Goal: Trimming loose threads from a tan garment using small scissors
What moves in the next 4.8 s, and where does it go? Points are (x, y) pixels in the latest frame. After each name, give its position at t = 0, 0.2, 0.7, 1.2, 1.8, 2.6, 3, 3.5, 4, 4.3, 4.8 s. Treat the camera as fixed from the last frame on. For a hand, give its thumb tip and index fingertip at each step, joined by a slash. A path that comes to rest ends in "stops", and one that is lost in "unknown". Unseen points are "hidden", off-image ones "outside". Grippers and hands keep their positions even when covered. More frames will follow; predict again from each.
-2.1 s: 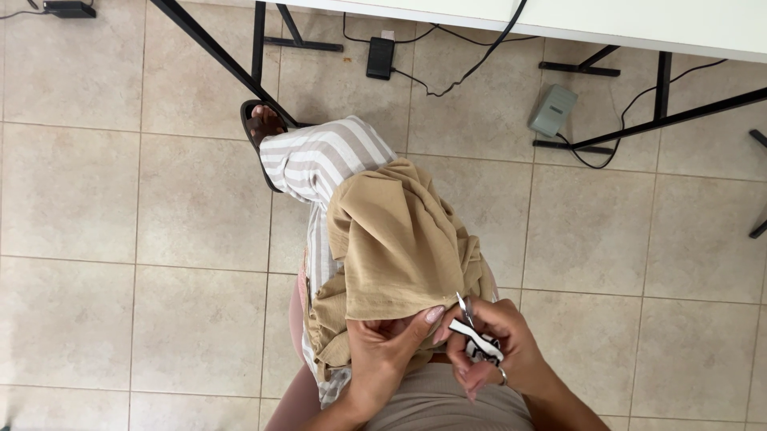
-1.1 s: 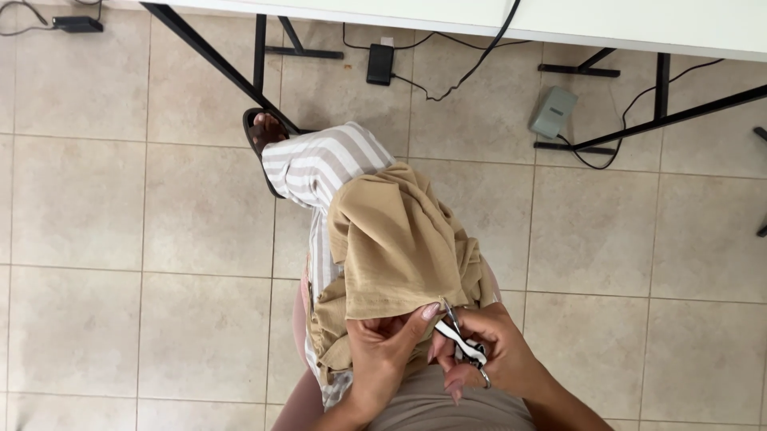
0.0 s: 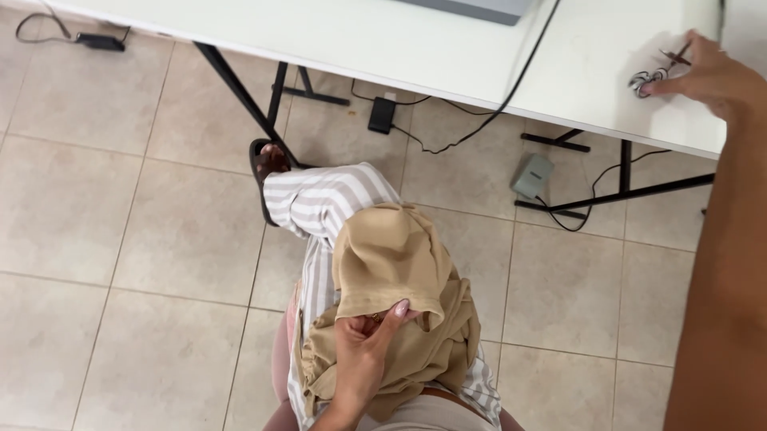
tan garment: (389, 293) (387, 292) (389, 287) (397, 284) (401, 277) (409, 276) (410, 274) (410, 276) (405, 276) (406, 276) (400, 279)
left hand: (405, 307)/(414, 317) (405, 306)/(412, 322) (404, 304)/(393, 331) (415, 323)/(409, 302) (408, 314)/(412, 307) (400, 310)/(402, 310) (409, 313)/(412, 311) (415, 329)/(421, 328) (409, 331)/(397, 317) (440, 334)/(422, 324) (429, 328)/(418, 315)
right hand: (640, 96)/(686, 41) (663, 79)/(696, 42) (440, 324)/(409, 311) (432, 308)/(428, 323) (423, 309)/(418, 306) (416, 314)/(410, 307) (423, 306)/(424, 304) (417, 311)/(413, 309) (434, 304)/(443, 332) (430, 303)/(426, 291) (431, 306)/(426, 300)

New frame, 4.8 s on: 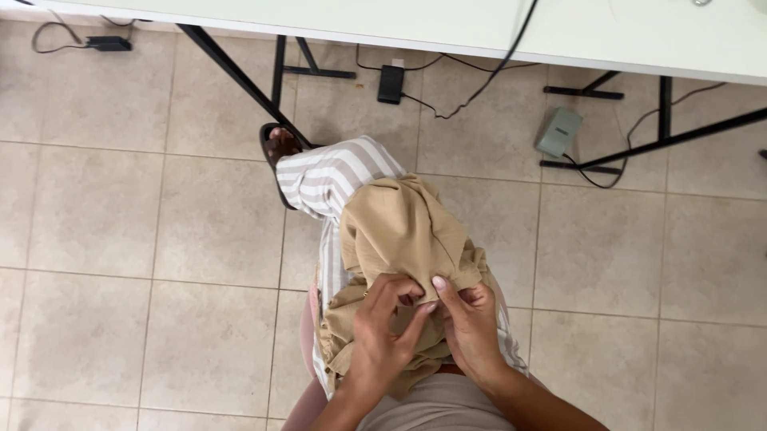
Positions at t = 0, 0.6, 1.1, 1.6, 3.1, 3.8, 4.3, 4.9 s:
tan garment: (403, 254) (407, 255) (407, 255) (409, 256) (410, 263) (413, 259) (419, 264) (435, 275)
left hand: (433, 303)/(422, 290) (422, 315)/(421, 311) (416, 318)/(422, 324) (417, 318)/(427, 316) (418, 327)/(428, 328) (428, 305)/(424, 303) (437, 318)/(407, 295) outside
right hand: (438, 279)/(433, 273) (430, 286)/(430, 274) (429, 289)/(424, 291) (423, 301)/(417, 312) (432, 286)/(448, 318) (475, 287)/(453, 279) (487, 279)/(467, 279) (459, 285)/(462, 310)

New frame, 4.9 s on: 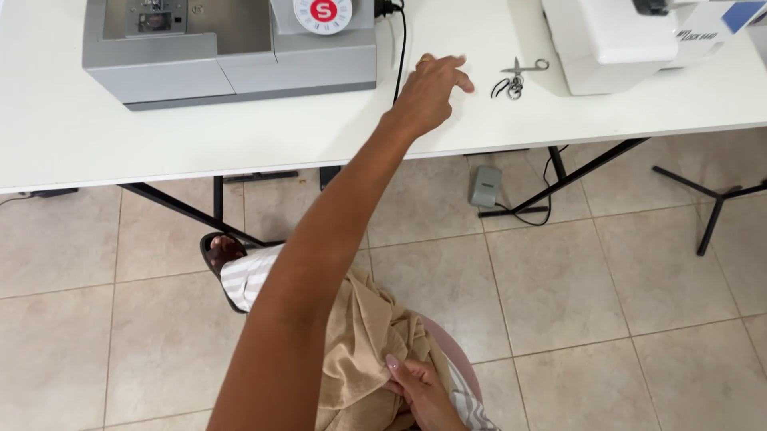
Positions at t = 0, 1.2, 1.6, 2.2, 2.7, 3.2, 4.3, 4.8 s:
tan garment: (366, 353) (340, 356) (311, 378) (321, 390) (305, 397) (311, 392) (317, 394) (306, 399)
left hand: (423, 98)/(470, 89) (274, 373)/(294, 331) (297, 354)/(301, 346) (296, 383)/(313, 383) (321, 394)/(335, 380) (357, 406)/(324, 357) (340, 424)/(347, 392) (349, 409)/(353, 394)
right hand: (390, 357)/(397, 382) (433, 338)/(432, 331) (388, 430)/outside (343, 298)/(350, 300) (337, 357)/(351, 336) (351, 366)/(356, 374) (372, 379)/(359, 364) (352, 382)/(353, 391)

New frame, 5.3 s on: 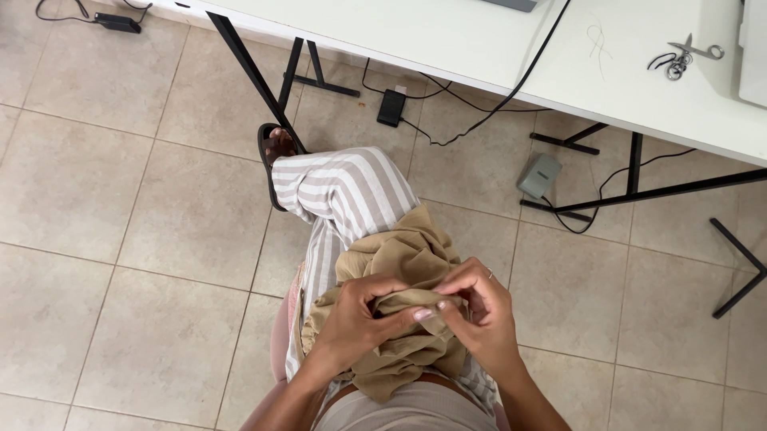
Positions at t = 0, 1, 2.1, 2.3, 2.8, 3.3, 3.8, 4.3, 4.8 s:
tan garment: (389, 293) (395, 296) (404, 289) (397, 292) (390, 282) (386, 279) (388, 270) stops
small scissors with striped ribbon: (683, 55) (683, 55) (683, 55) (673, 59) (641, 120) (521, 268) (440, 337) (444, 343) (439, 340)
left hand: (426, 316)/(427, 299) (334, 262)/(336, 255) (393, 265)/(406, 259) (400, 273)/(406, 277) (409, 281)/(410, 266) (411, 280)/(411, 271) (416, 301)/(409, 321) (420, 312)/(412, 326) (417, 312)/(412, 320)
right hand: (437, 300)/(440, 294) (457, 284)/(466, 283) (691, 84)/(729, 37) (657, 67)/(693, 30) (643, 133)/(659, 108) (515, 256)/(505, 269) (458, 332)/(422, 331) (438, 393)/(438, 364) (442, 385)/(420, 351)

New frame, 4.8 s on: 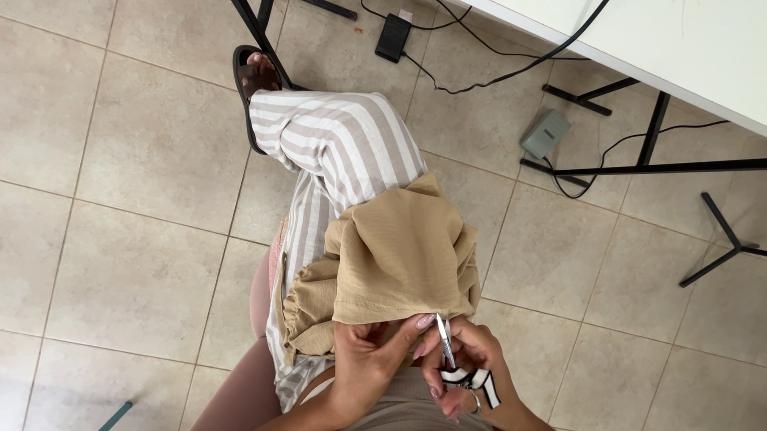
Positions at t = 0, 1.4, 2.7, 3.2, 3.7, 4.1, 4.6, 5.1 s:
left hand: (425, 316)/(418, 326) (430, 322)/(412, 355) (421, 319)/(419, 307) (418, 322)/(397, 316) (427, 315)/(419, 322) (429, 316)/(419, 329) (429, 318)/(414, 308) (433, 319)/(423, 328)

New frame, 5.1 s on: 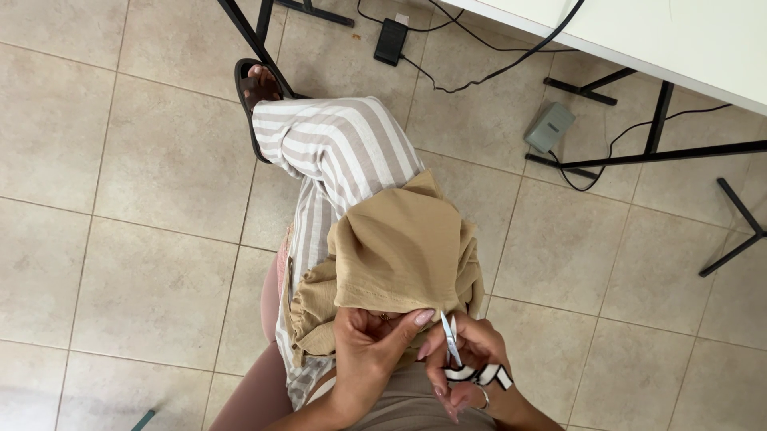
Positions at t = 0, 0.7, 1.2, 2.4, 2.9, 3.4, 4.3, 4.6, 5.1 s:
small scissors with striped ribbon: (457, 354) (467, 350) (454, 356) (461, 356) (456, 356) (459, 361) (470, 355) (454, 390) (423, 389)
left hand: (428, 313)/(419, 322) (431, 316)/(417, 347) (429, 313)/(407, 349) (425, 317)/(406, 360) (428, 318)/(418, 343) (428, 320)/(405, 361) (431, 322)/(428, 319) (401, 283)/(382, 314) (402, 270)/(408, 276)
right hand: (453, 400)/(426, 355) (458, 391)/(438, 347) (446, 397)/(423, 355) (447, 396)/(429, 357) (447, 393)/(428, 355) (445, 403)/(430, 363) (457, 395)/(436, 351) (421, 412)/(406, 378) (408, 367)/(376, 331)

